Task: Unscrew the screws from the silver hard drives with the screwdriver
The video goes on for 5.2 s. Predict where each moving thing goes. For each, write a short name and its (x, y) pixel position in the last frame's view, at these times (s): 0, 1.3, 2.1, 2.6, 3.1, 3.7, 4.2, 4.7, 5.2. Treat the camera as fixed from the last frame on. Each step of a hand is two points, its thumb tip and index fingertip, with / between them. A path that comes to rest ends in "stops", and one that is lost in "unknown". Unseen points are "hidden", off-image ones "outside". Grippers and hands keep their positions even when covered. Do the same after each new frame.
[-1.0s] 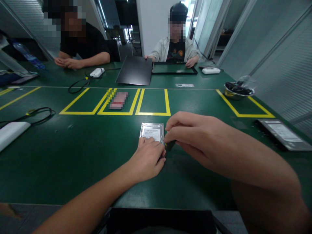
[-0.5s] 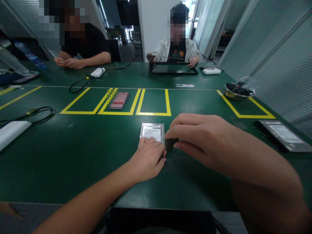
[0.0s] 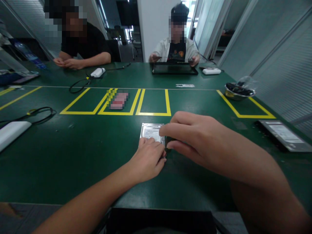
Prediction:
right hand: (171, 143)/(167, 144) (174, 140)/(168, 144) (174, 141)/(168, 148) (171, 142)/(168, 144) (172, 142)/(172, 143) (174, 142)/(175, 144) (171, 142)/(175, 141) (169, 143)/(175, 140) (177, 144)/(167, 149)

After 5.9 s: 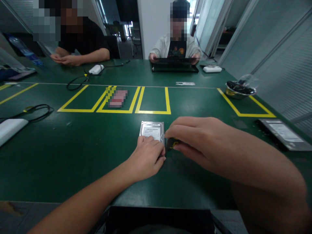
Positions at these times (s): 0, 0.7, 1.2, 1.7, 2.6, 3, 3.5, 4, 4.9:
black and yellow screwdriver: (172, 142) (183, 118) (174, 115) (167, 112) hidden hidden hidden (163, 118) (163, 118)
silver hard drive: (152, 136) (152, 137) (151, 138) (151, 138) (150, 139) (150, 138) (150, 138) (148, 141) (154, 152)
left hand: (164, 157)/(162, 156) (163, 159)/(159, 155) (164, 159)/(158, 154) (162, 146)/(156, 145) (141, 124)/(141, 131) (133, 129)/(139, 118) (136, 129)/(143, 119) (134, 131)/(140, 120) (131, 146)/(143, 126)
right hand: (175, 144)/(167, 145) (188, 122)/(185, 119) (180, 114)/(177, 114) (170, 116)/(169, 114) (166, 121)/(166, 120) (164, 122)/(164, 121) (164, 119)/(163, 119) (154, 140)/(159, 133) (143, 181)/(156, 140)

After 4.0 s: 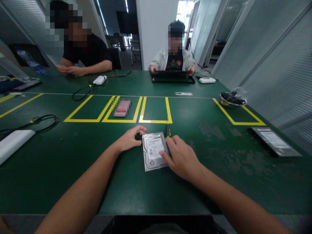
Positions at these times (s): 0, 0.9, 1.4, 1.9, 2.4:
silver hard drive: (156, 151) (161, 161) (161, 163) (163, 163) (177, 166)
left hand: (143, 142)/(147, 131) (141, 156)/(151, 137) (142, 155)/(153, 142) (149, 153)/(154, 148) (149, 153)/(149, 151)
right hand: (163, 150)/(166, 144) (155, 188)/(164, 151) (159, 184)/(163, 148) (164, 185)/(166, 147) (178, 184)/(179, 149)

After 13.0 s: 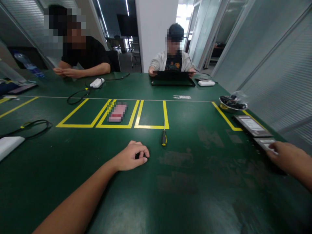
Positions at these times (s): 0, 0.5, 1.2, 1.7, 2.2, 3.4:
silver hard drive: (274, 152) (273, 151) (275, 151) (275, 152) (272, 153) (279, 157)
right hand: (265, 150)/(270, 153) (267, 153)/(274, 161) (268, 152)/(271, 157) (256, 140)/(261, 145) (251, 135)/(258, 139) (254, 137)/(255, 139)

